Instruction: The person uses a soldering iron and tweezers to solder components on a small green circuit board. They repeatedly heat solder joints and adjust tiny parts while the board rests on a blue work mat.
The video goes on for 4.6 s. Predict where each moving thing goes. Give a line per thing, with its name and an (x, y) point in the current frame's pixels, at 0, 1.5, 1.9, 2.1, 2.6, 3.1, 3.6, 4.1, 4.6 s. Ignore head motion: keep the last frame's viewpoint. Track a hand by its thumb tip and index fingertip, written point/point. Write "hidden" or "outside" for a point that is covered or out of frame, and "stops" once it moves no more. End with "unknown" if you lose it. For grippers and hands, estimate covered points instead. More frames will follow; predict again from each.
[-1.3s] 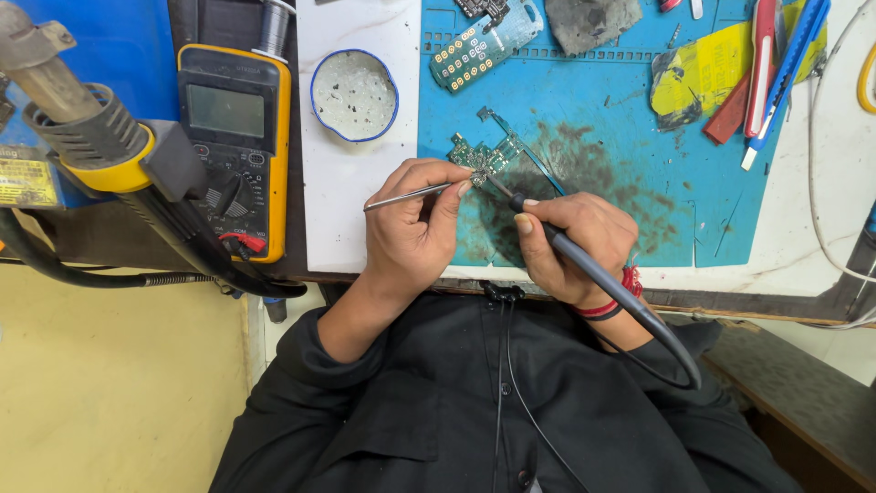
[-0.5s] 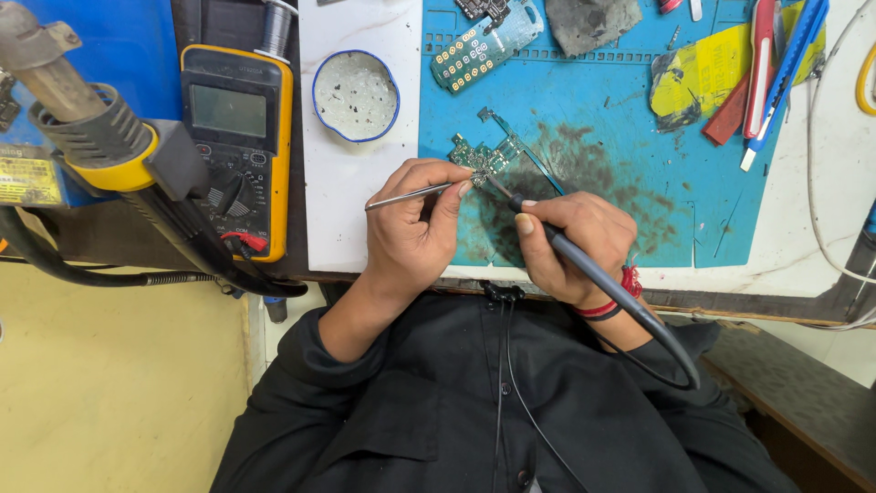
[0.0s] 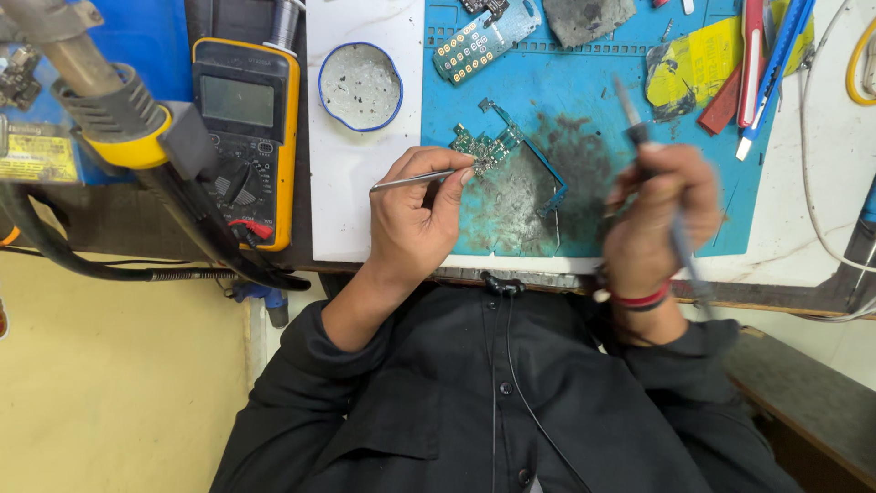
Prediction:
grey soldering iron: (665, 199) (562, 231) stops
metal tweezers: (424, 177) (407, 169) stops
left hand: (467, 169)/(465, 159) (452, 161)/(450, 151) stops
right hand: (665, 168)/(654, 151) (512, 191)/(523, 187) stops

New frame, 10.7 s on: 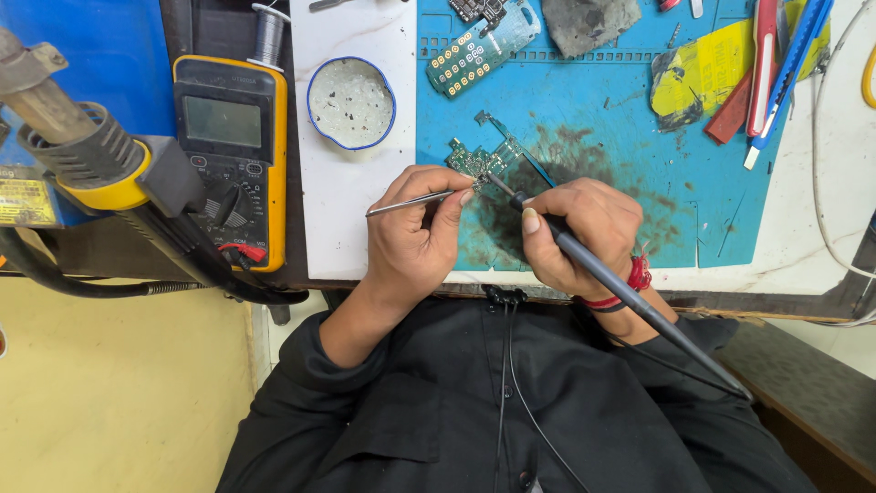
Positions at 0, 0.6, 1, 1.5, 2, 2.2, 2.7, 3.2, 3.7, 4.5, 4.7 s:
grey soldering iron: (578, 253) (550, 229) (561, 254) (594, 247) (586, 248) (585, 247) (583, 245) (583, 245) (583, 244) (538, 232) (543, 245)
right hand: (531, 207)/(540, 206) (522, 187)/(528, 158) (519, 210)/(538, 184) (541, 205)/(550, 199) (520, 208)/(532, 202) (519, 208)/(530, 199) (520, 205)/(530, 197) (520, 203)/(530, 197) (519, 202)/(529, 194) (511, 191)/(515, 155) (511, 194)/(515, 173)

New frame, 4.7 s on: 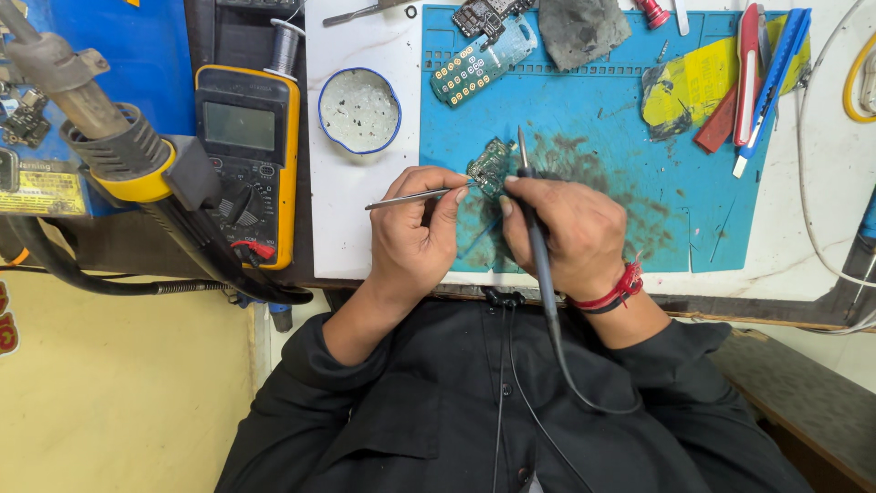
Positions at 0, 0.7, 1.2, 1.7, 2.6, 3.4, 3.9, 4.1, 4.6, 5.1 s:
grey soldering iron: (538, 246) (594, 232) (580, 232) stops
right hand: (508, 199)/(512, 179) (547, 200)/(553, 196) (534, 203)/(542, 203) (528, 200)/(540, 199) stops

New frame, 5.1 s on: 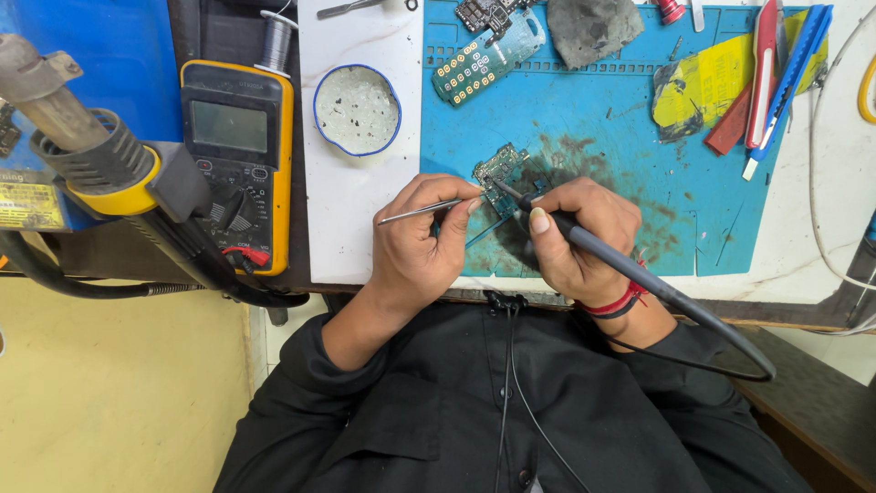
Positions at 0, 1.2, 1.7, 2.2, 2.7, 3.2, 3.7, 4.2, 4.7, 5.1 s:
grey soldering iron: (589, 241) (592, 241) (591, 239) (593, 238) (535, 236) (542, 249) (555, 250) (615, 237) (609, 240) (607, 241)
metal tweezers: (431, 207) (432, 207) (431, 207) (433, 207) (433, 209) (426, 224) (414, 224) (444, 225) stops
left hand: (474, 199)/(469, 187) (475, 197)/(471, 186) (475, 197)/(471, 185) (475, 196)/(471, 186) (476, 199)/(471, 190) (474, 207)/(465, 196) (468, 205)/(459, 193) (484, 207)/(485, 198) stops
right hand: (535, 206)/(544, 206) (539, 204)/(548, 204) (532, 198)/(543, 195) (537, 197)/(548, 193) (510, 224)/(511, 166) (493, 226)/(525, 179) (508, 215)/(542, 167) (563, 194)/(569, 195) (553, 196)/(562, 203) (552, 197)/(560, 204)

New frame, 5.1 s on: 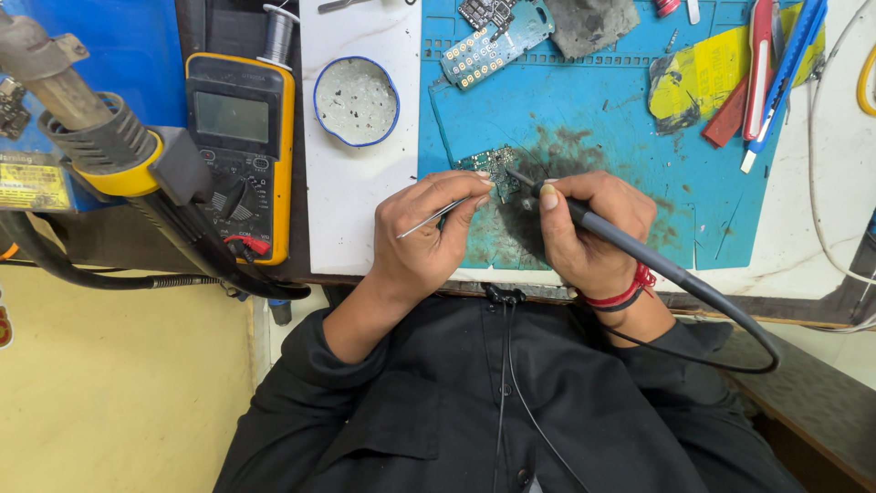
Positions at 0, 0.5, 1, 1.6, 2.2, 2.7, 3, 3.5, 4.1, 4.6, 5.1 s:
grey soldering iron: (601, 227) (609, 230) (634, 255) (624, 248) (604, 229) stops
metal tweezers: (441, 212) (443, 187) (421, 229) (397, 274) (451, 189) stops
left hand: (481, 195)/(482, 185) (484, 165)/(472, 160) unknown
right hand: (546, 185)/(555, 192) (554, 187)/(563, 188) (574, 203)/(588, 195) (568, 204)/(591, 182) (553, 186)/(559, 188) (549, 186)/(558, 190) (549, 186)/(559, 191) (550, 188)/(559, 193) (549, 186)/(558, 188) (551, 185)/(560, 187) (556, 183)/(565, 187)

